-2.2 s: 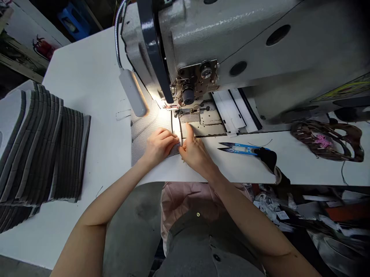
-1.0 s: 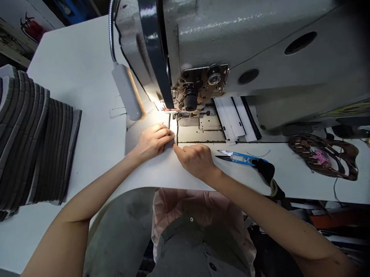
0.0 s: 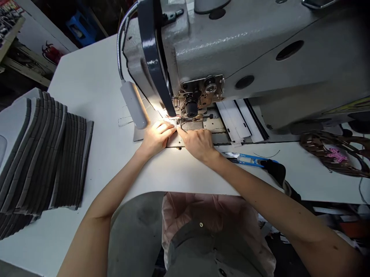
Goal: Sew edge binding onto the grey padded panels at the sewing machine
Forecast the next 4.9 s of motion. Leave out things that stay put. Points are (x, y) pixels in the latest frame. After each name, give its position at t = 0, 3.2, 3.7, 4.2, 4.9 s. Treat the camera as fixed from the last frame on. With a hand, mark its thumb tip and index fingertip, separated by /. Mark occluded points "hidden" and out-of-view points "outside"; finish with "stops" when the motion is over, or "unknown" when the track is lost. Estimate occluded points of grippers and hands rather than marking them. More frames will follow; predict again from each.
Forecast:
grey padded panel: (10, 131) hidden outside (142, 235) (154, 208)
orange fabric piece: hidden hidden (218, 215) (163, 148) (176, 173)
left hand: (171, 132)/(177, 131) (49, 175)/(49, 160) (50, 184)/(59, 169) (154, 188)/(161, 184) (168, 136)/(168, 131)

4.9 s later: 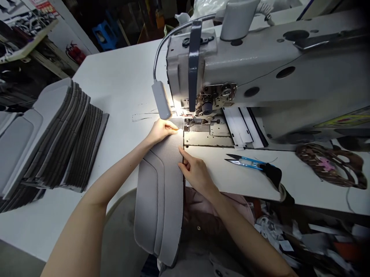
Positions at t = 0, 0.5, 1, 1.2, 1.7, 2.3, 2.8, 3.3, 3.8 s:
grey padded panel: (161, 192) (164, 185) (166, 182) (165, 183) (168, 181) (166, 186) (164, 187) (165, 185) (165, 183)
white binding strip with black edge: hidden hidden hidden hidden hidden (250, 125) (191, 192) (191, 184) (187, 182)
orange fabric piece: (183, 166) (187, 181) (190, 182) (189, 187) (189, 175) (189, 191) hidden hidden hidden
right hand: (181, 164)/(176, 147) (184, 160)/(179, 144) (187, 155)/(183, 140) (187, 154)/(182, 141) (225, 135)/(221, 136) (251, 133)/(244, 140) (191, 143)/(184, 143) (191, 141)/(187, 145) (192, 157)/(189, 158)

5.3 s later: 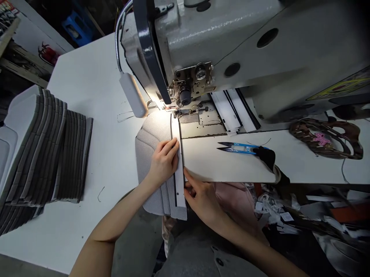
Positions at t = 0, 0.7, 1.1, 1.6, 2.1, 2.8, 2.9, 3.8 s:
grey padded panel: (155, 158) (152, 149) (150, 140) (148, 134) (147, 129) (148, 124) (148, 125) (153, 114)
white binding strip with black edge: (178, 162) (175, 150) (175, 144) (175, 136) (175, 129) (175, 123) (175, 123) hidden
left hand: (176, 152)/(184, 142) (174, 136)/(181, 129) (174, 135)/(180, 130) (173, 132)/(180, 129) (173, 133)/(180, 129) (173, 131)/(177, 133) (171, 131)/(177, 133) (170, 124)/(173, 125)
right hand: (187, 187)/(180, 167) (179, 187)/(179, 164) (178, 177)/(179, 157) (179, 166)/(178, 148) (181, 155)/(179, 142) (186, 146)/(178, 146) (186, 145)/(178, 143) (185, 129)/(178, 126)

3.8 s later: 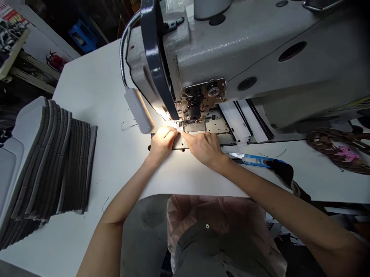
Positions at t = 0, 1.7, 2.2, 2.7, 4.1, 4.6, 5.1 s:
grey padded panel: (157, 123) (132, 115) outside (136, 209) hidden hidden hidden
grey padded panel: hidden outside outside outside (164, 206) (165, 204) (159, 199)
orange fabric piece: hidden hidden (3, 233) (138, 173) hidden hidden hidden
left hand: (175, 133)/(178, 134) (161, 138)/(162, 128) outside/(23, 234) outside unknown
right hand: (190, 139)/(183, 134) (190, 150)/(187, 144) (66, 237)/(10, 198) (128, 176)/(126, 164) (183, 158)/(184, 163) stops

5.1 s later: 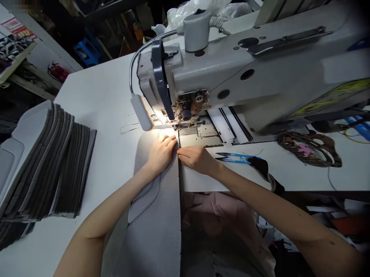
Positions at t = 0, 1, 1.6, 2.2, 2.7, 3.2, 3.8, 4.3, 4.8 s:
grey padded panel: (155, 204) (153, 202) (153, 203) (153, 198) (152, 187) (152, 177) (151, 162) (149, 151) (146, 147)
white binding strip with black edge: hidden (186, 177) (180, 190) (179, 180) (177, 169) (176, 161) (177, 152) (177, 145) (177, 141)
left hand: (170, 145)/(178, 141) (168, 143)/(175, 138) (174, 148)/(180, 144) (174, 144)/(178, 143) (176, 139)/(178, 141) stops
right hand: (179, 155)/(179, 161) (179, 200)/(174, 192) (184, 214)/(181, 218) (183, 186)/(180, 160) (181, 175)/(179, 154) (179, 179)/(181, 153) (179, 178)/(180, 155) (178, 169)/(183, 145) (178, 158)/(185, 135)

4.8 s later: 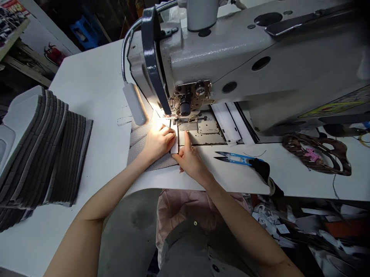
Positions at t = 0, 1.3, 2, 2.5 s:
grey padded panel: (145, 140) (145, 137) (143, 133) (143, 128)
white binding strip with black edge: (175, 136) (174, 130) (174, 125) hidden
left hand: (175, 135)/(175, 138) (172, 144)/(177, 145) (171, 134)/(175, 134) (167, 132)/(174, 132)
right hand: (175, 155)/(184, 130) (183, 152)/(180, 159) (184, 143)/(179, 146) (181, 134)/(176, 130)

